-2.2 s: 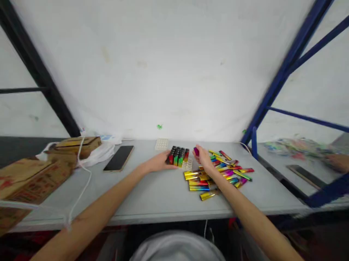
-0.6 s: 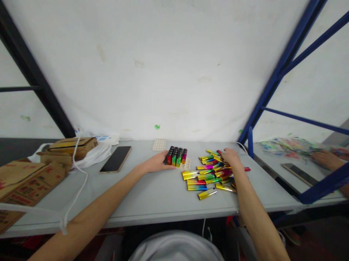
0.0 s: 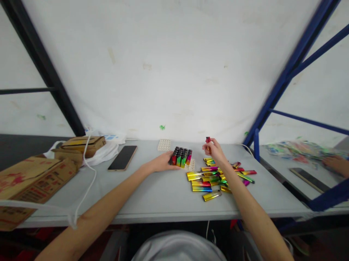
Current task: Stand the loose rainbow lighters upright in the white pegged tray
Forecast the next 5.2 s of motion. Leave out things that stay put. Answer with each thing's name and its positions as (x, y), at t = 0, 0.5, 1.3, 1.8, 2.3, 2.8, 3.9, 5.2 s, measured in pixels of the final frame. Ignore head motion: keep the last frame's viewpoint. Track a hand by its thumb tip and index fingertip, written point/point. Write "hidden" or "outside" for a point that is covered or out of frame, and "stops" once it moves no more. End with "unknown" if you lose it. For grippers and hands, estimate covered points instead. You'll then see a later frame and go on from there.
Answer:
red and gold lighter: (208, 144) (200, 152) (197, 153) (190, 158) (188, 159) (188, 159) (188, 159) hidden
gold lighter: (222, 160) (222, 160) (222, 160) (222, 160) (223, 160) (223, 160) (209, 153) (191, 165)
right hand: (205, 141)/(207, 142) (193, 149)/(198, 158) (193, 149)/(197, 156) (186, 162)/(189, 163) (210, 149)/(211, 151) (224, 163)/(224, 159) (207, 144)/(206, 153) (190, 159)/(197, 165)

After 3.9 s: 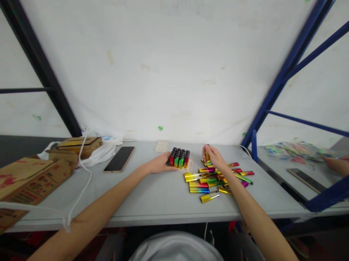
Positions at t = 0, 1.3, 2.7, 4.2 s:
gold lighter: (207, 154) (189, 167) (185, 164) (185, 164)
gold lighter: (191, 175) (191, 175) (192, 173) (202, 152)
right hand: (204, 145)/(204, 154) (188, 160)/(195, 166) (195, 173)/(195, 172) (197, 149)/(202, 159)

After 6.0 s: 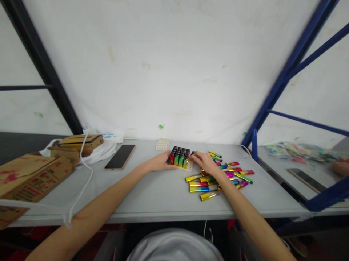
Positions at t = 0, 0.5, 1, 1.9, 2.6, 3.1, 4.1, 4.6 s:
green and gold lighter: (216, 158) (215, 158) (213, 157) (208, 152) (202, 152) (203, 153) (193, 158) (191, 158)
right hand: (191, 156)/(194, 161) (199, 154)/(197, 152) (210, 160)/(209, 159) (201, 150)/(204, 152) (197, 151)/(202, 160) (197, 152)/(202, 160) (192, 156)/(196, 161) (194, 160)/(196, 164)

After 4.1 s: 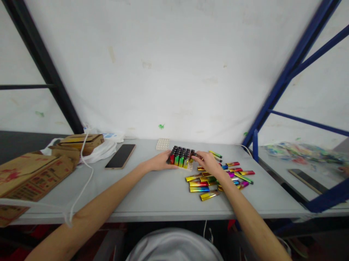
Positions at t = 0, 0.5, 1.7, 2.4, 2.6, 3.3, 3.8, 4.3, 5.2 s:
magenta and gold lighter: hidden hidden (208, 151) (206, 153) (205, 154) (204, 154) (197, 159) (192, 160) (191, 159)
right hand: (192, 156)/(196, 161) (194, 160)/(196, 163) (205, 146)/(205, 152) (201, 151)/(206, 159) (200, 152)/(204, 159) (197, 151)/(201, 158) (194, 155)/(199, 162) (192, 158)/(198, 163) (214, 156)/(213, 155)

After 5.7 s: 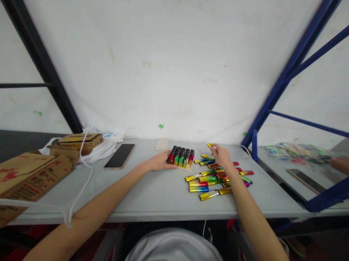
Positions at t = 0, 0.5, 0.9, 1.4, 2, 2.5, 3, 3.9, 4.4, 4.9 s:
gold lighter: (211, 147) (207, 154) (205, 154) (204, 153) (195, 159) (192, 161) stops
blue and gold lighter: (201, 161) (201, 161) (201, 161) (201, 161) hidden hidden hidden (201, 160) (202, 154) (205, 150)
right hand: (210, 148)/(209, 148) (203, 147)/(204, 156) (201, 147)/(205, 158) (201, 146)/(202, 158) (193, 155)/(195, 155) (192, 158)/(194, 156) (191, 159)/(193, 156) (200, 159)/(199, 157) (200, 154)/(199, 156) (200, 148)/(201, 150)

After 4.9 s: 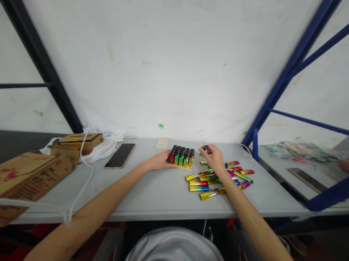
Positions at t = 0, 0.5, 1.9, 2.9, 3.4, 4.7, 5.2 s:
white pegged tray with upright lighters: (182, 158) (182, 158) (182, 158) (182, 158) (182, 158) (182, 150) (185, 145)
blue and gold lighter: (204, 149) (202, 154) (204, 155) (192, 159) (191, 161) (191, 151) (193, 145)
left hand: (178, 167)/(178, 156) (178, 167)/(178, 156) (178, 167)/(178, 156) (178, 167)/(178, 156) (178, 168)/(177, 156) (181, 157)/(178, 152) (181, 153)/(178, 149)
right hand: (201, 148)/(201, 150) (201, 147)/(196, 148) (198, 152)/(202, 159) (190, 161)/(190, 157) (189, 161)/(191, 157) (205, 155)/(204, 153) (203, 154)/(201, 152)

